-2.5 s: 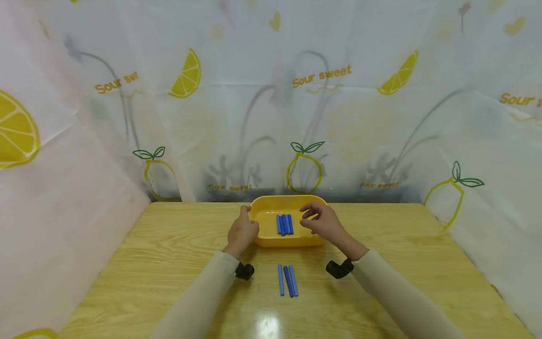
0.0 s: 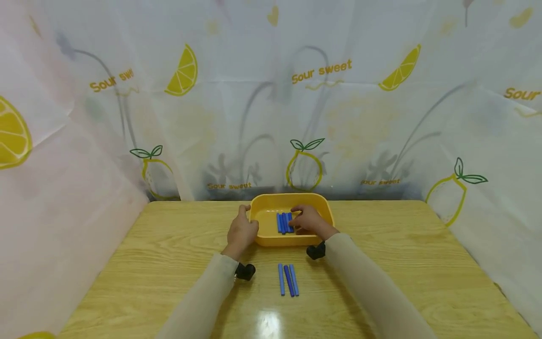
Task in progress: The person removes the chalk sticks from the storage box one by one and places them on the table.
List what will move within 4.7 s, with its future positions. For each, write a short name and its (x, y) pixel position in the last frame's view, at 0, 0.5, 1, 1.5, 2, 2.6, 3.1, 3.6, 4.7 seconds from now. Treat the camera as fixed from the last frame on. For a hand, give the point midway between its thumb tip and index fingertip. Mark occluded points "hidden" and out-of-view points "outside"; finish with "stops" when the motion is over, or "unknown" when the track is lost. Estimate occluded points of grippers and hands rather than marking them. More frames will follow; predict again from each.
blue chalk stick: (291, 222) (291, 223) (291, 224) (294, 221) (295, 219) (297, 217) (297, 218) (301, 211) (304, 257)
right hand: (285, 218) (284, 219) (284, 219) (285, 219) (287, 216) (287, 212) (288, 213) (291, 205) (294, 250)

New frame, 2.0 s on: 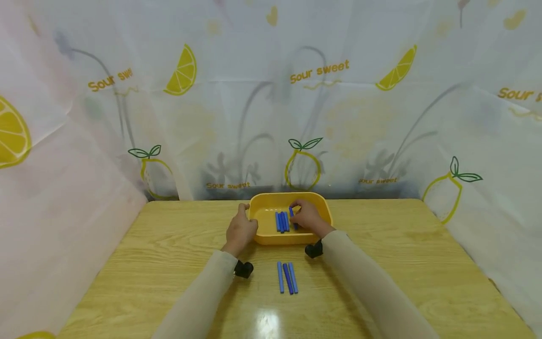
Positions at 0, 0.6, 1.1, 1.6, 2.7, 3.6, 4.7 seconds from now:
blue chalk stick: (294, 218) (295, 216) (295, 217) (299, 210) (302, 255) (299, 273) (297, 275)
right hand: (286, 215) (286, 211) (286, 212) (290, 204) (293, 248) (290, 268) (285, 213)

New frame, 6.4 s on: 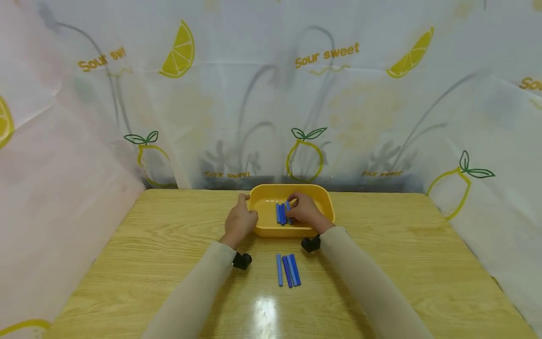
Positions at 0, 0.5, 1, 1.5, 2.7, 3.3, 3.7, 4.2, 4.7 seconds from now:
light blue chalk stick: (290, 212) (296, 203) (301, 216) (308, 234) (305, 268) (301, 270) stops
right hand: (281, 209) (289, 198) (293, 210) (300, 229) (297, 263) (294, 259) (297, 253) (299, 231) (290, 206)

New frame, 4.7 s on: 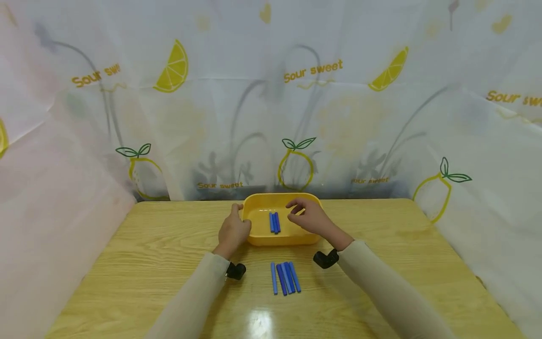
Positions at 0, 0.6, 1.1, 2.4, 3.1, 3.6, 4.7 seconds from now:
dark blue chalk stick: (278, 222) (278, 222) (278, 222) (278, 223) (278, 219) (282, 216) (284, 209)
right hand: (282, 213) (274, 211) (272, 213) (271, 220) (270, 220) (273, 214) (276, 202)

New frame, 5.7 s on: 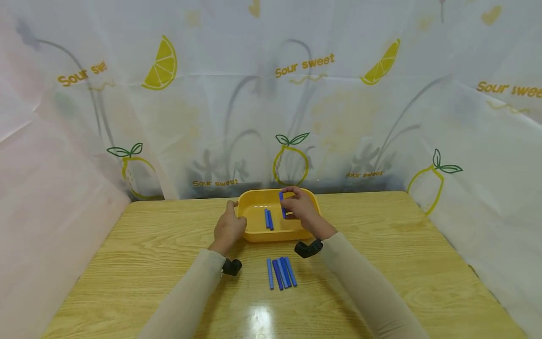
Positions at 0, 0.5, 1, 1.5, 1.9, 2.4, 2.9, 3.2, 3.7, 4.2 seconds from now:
dark blue chalk stick: (283, 205) (289, 207) (306, 219) (314, 233) (309, 251) (302, 267) (299, 269) stops
right hand: (276, 198) (281, 200) (298, 211) (305, 227) (298, 246) (290, 261) (288, 264) (287, 262) (289, 253) (284, 221)

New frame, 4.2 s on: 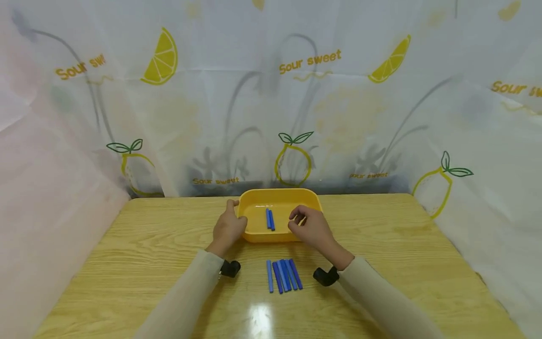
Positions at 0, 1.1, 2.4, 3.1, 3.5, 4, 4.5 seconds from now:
blue chalk stick: (272, 220) (272, 221) (277, 213) (281, 208) (283, 206) (288, 206) (295, 220)
right hand: (285, 223) (266, 219) (268, 207) (273, 201) (275, 198) (279, 198) (286, 214)

